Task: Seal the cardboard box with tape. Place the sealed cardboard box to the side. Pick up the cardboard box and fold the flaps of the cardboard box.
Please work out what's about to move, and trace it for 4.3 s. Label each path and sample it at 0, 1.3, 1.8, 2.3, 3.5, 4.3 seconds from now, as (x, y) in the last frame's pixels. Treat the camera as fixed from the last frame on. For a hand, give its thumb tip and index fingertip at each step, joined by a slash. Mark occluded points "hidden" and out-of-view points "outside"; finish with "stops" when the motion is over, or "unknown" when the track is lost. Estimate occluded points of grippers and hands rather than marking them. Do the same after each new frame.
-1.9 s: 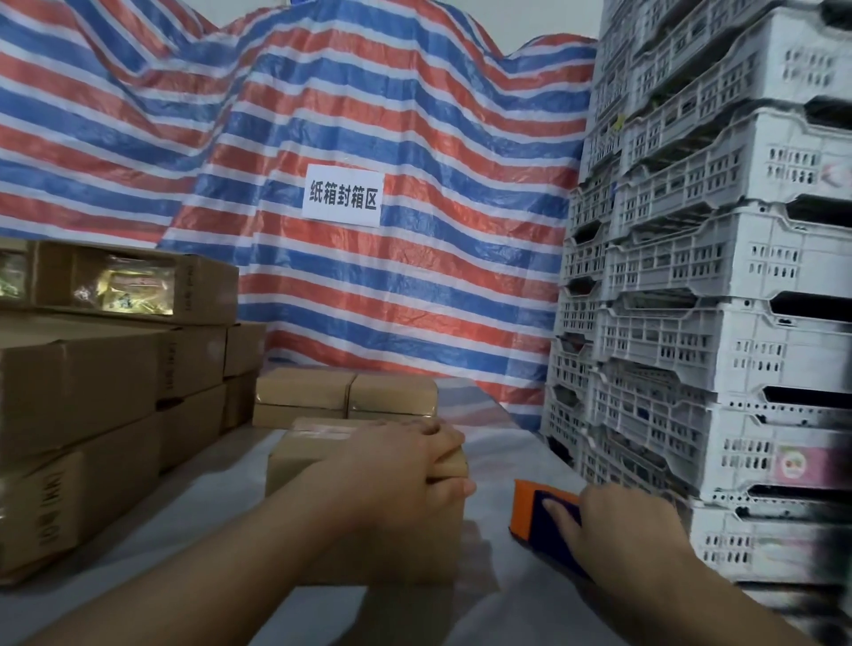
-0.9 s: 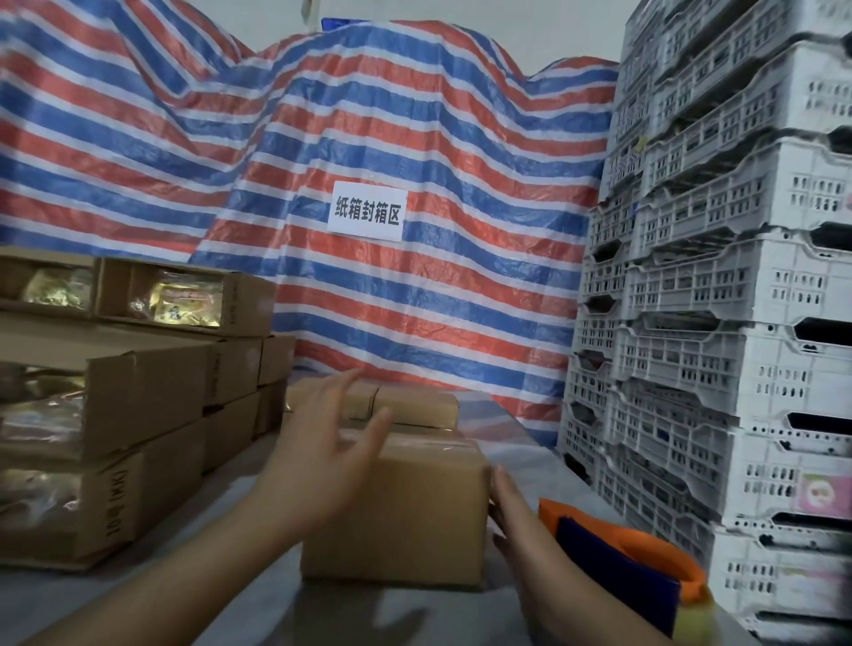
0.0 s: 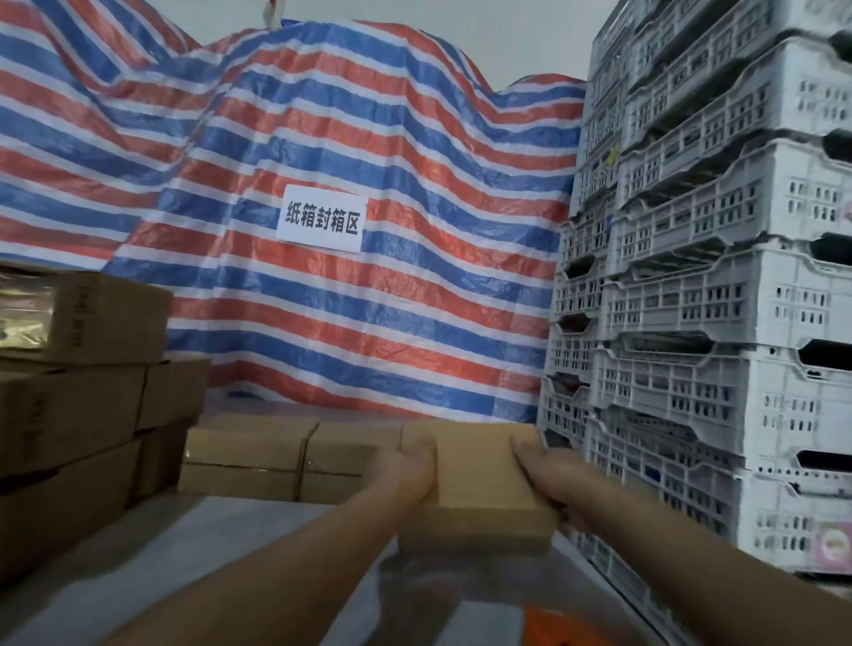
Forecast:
brown cardboard box: (474, 485) (466, 478) (463, 473) (458, 476) (458, 476) hidden
left hand: (426, 435)/(406, 460) (453, 475)/(429, 442) (428, 466)/(410, 435) (381, 446)/(372, 434) outside outside
right hand: (513, 433)/(517, 459) (483, 495)/(483, 448) (482, 486)/(484, 445) (474, 461)/(480, 446) outside (35, 281)/(56, 279)

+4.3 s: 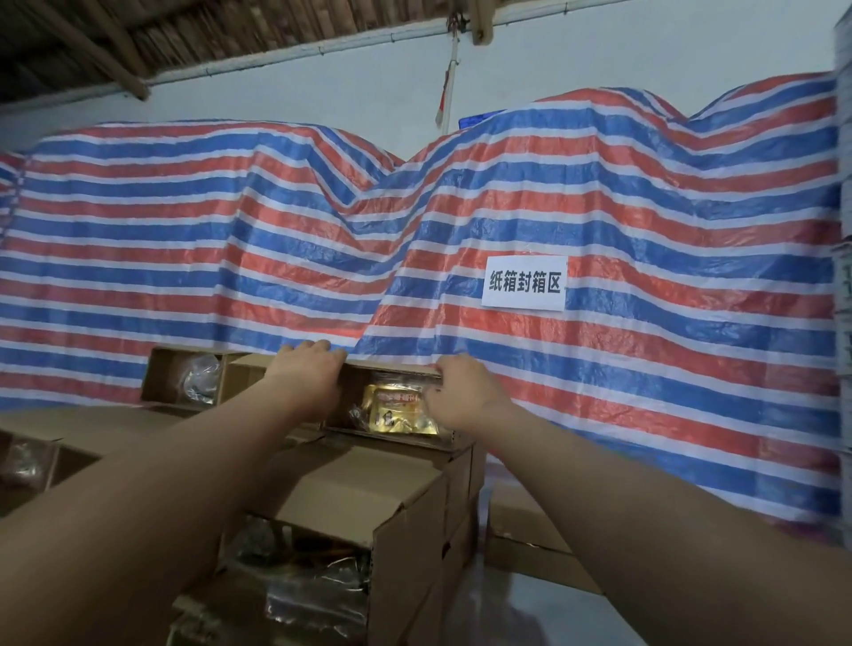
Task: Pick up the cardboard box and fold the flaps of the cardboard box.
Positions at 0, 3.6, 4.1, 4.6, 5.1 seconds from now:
brown cardboard box: (393, 402) hidden outside outside outside

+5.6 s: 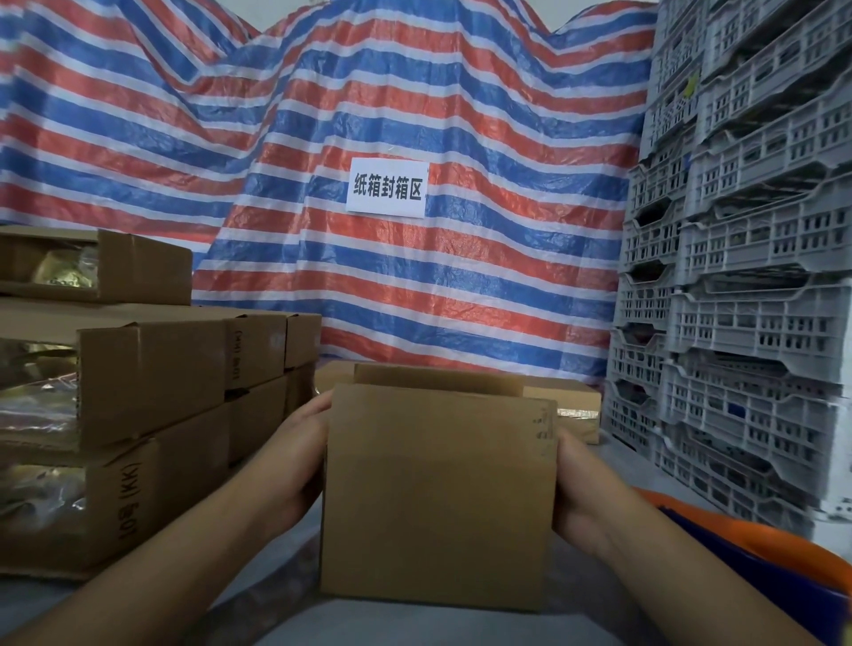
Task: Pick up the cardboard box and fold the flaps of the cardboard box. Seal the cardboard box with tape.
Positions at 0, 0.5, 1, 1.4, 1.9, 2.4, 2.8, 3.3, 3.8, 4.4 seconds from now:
orange and blue tape dispenser: (759, 566) (759, 566) (759, 566) (759, 566) (759, 566) (759, 566) (759, 566) (734, 587) (704, 560) (566, 343)
brown cardboard box: (438, 493) (450, 487) (446, 484) (447, 497) (446, 498) (442, 505) (454, 511) stops
left hand: (367, 413)/(382, 407) (354, 381)/(394, 395) (362, 375)/(394, 390) (372, 403)/(397, 414) (367, 409)/(366, 364) (367, 405)/(386, 404) (524, 461)/(511, 398) (514, 465)/(498, 407) (505, 458)/(498, 413) (469, 376)/(478, 419)
right hand: (499, 412)/(483, 435) (514, 407)/(503, 432) (524, 400)/(511, 383) (508, 415)/(501, 401) (506, 426)/(511, 371) (514, 424)/(494, 420) (514, 425)/(498, 422) (631, 481)/(681, 499) (654, 532)/(696, 546) (558, 276)/(547, 322)

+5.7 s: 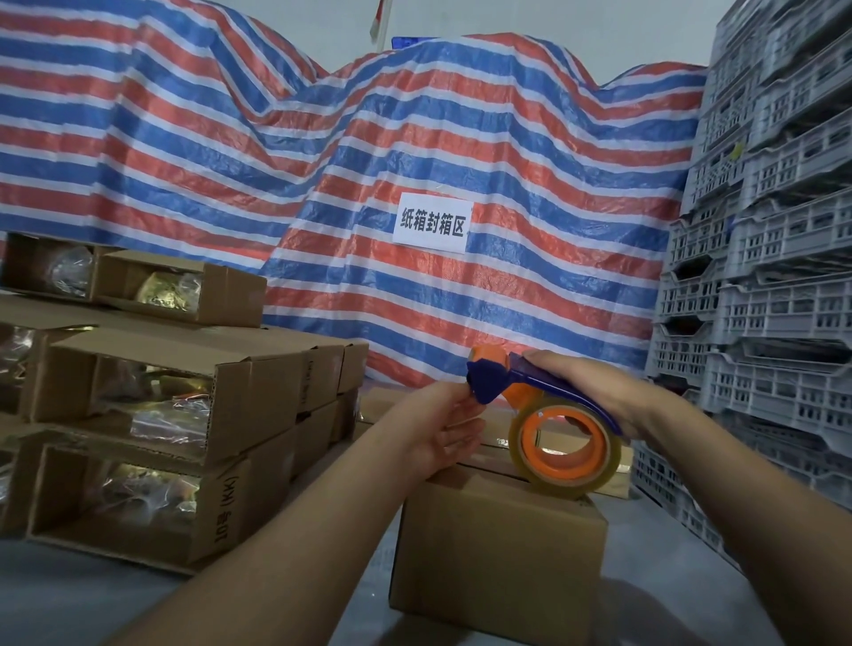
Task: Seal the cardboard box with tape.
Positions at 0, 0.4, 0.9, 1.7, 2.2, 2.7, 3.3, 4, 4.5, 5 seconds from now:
orange and blue tape dispenser: (552, 424) (558, 428) (551, 434) (523, 437) (522, 440) (523, 438) (531, 437) (640, 477) (675, 476) (699, 538)
brown cardboard box: (502, 546) (502, 546) (502, 546) (502, 546) (501, 548) (497, 533) (503, 539) (507, 548) (513, 563) (519, 558)
left hand: (481, 395)/(479, 397) (446, 415)/(444, 393) (414, 408)/(414, 419) (390, 456)/(390, 452) (406, 467)/(403, 498) (424, 446)/(424, 467) (432, 448)/(430, 475) (434, 428)/(424, 448) (546, 517)/(522, 460) (621, 540)/(581, 464)
right hand: (522, 351)/(518, 391) (514, 365)/(524, 398) (499, 370)/(512, 396) (459, 382)/(473, 407) (459, 385)/(467, 406) (465, 394)/(472, 406) (467, 384)/(500, 417) (561, 415)/(595, 443) (606, 410)/(629, 445) (637, 459)/(650, 495)

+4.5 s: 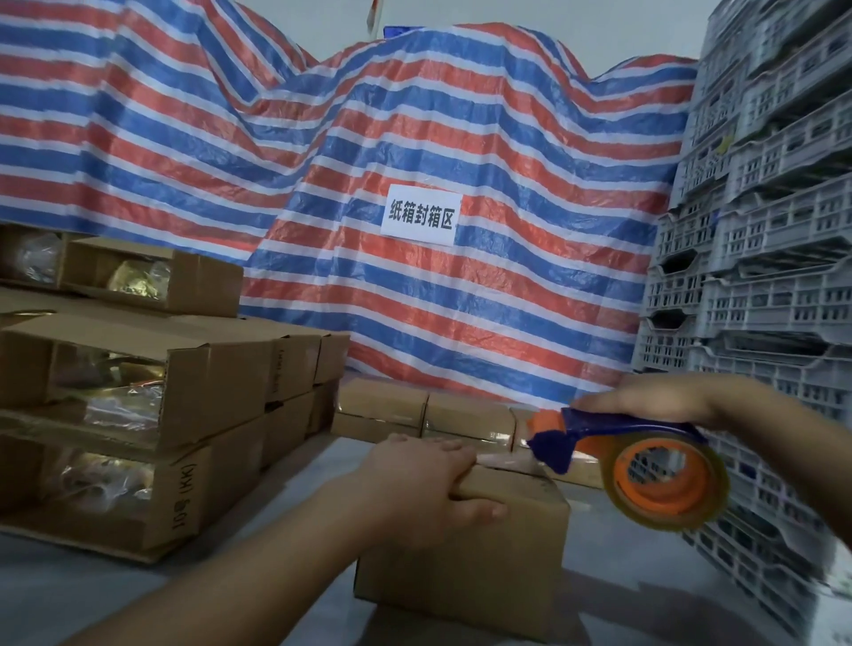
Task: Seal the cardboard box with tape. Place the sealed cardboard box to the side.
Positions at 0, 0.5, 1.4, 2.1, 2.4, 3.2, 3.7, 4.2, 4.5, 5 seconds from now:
orange and blue tape dispenser: (636, 464) (654, 525) (685, 507) (702, 611) stops
brown cardboard box: (466, 549) (472, 544) (461, 540) (462, 540) (459, 536) (464, 534) (426, 483) (396, 488) (403, 489) (378, 441)
left hand: (501, 503)/(485, 448) (573, 525)/(543, 452) (580, 536)/(563, 467) (581, 538)/(566, 474) (580, 534)/(572, 474) (426, 434)/(391, 378) (387, 413)/(382, 434) (344, 419)/(348, 442) (388, 474)/(365, 414) (365, 434)/(342, 392)
right hand: (569, 398)/(593, 433) (598, 446)/(613, 482) (612, 488)/(644, 481) (616, 460)/(633, 491) (568, 400)/(531, 414) (567, 458)/(550, 456) (468, 462)/(477, 455) (470, 438)/(456, 473) (419, 503)/(455, 444) (397, 451)/(418, 410)

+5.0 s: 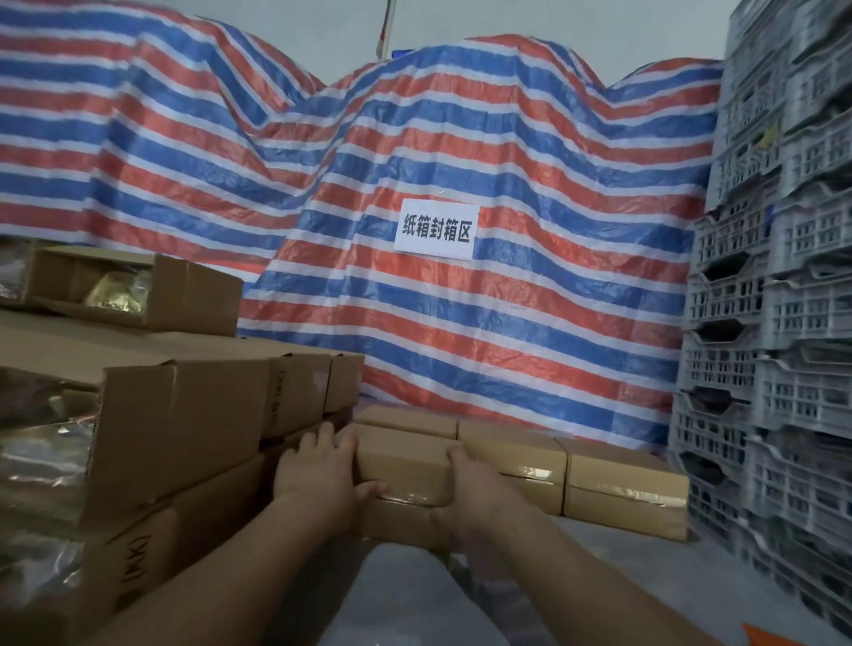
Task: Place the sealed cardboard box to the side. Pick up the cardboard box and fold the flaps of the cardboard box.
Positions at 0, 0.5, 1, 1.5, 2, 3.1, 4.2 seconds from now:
brown cardboard box: (403, 486) (398, 467) (397, 466) (388, 468) (388, 468) hidden hidden
brown cardboard box: (133, 289) (133, 289) (133, 289) (133, 289) (133, 289) (127, 287) (448, 407)
left hand: (387, 477)/(358, 423) (363, 473)/(344, 411) (359, 470)/(328, 413) (325, 415)/(307, 454) (20, 225)/(53, 207) (88, 266)/(100, 236) (352, 247)/(390, 245)
right hand: (428, 498)/(451, 444) (419, 487)/(443, 430) (418, 486)/(463, 428) (428, 429)/(438, 446) (232, 273)/(267, 323) (162, 257)/(170, 265) (534, 295)/(527, 312)

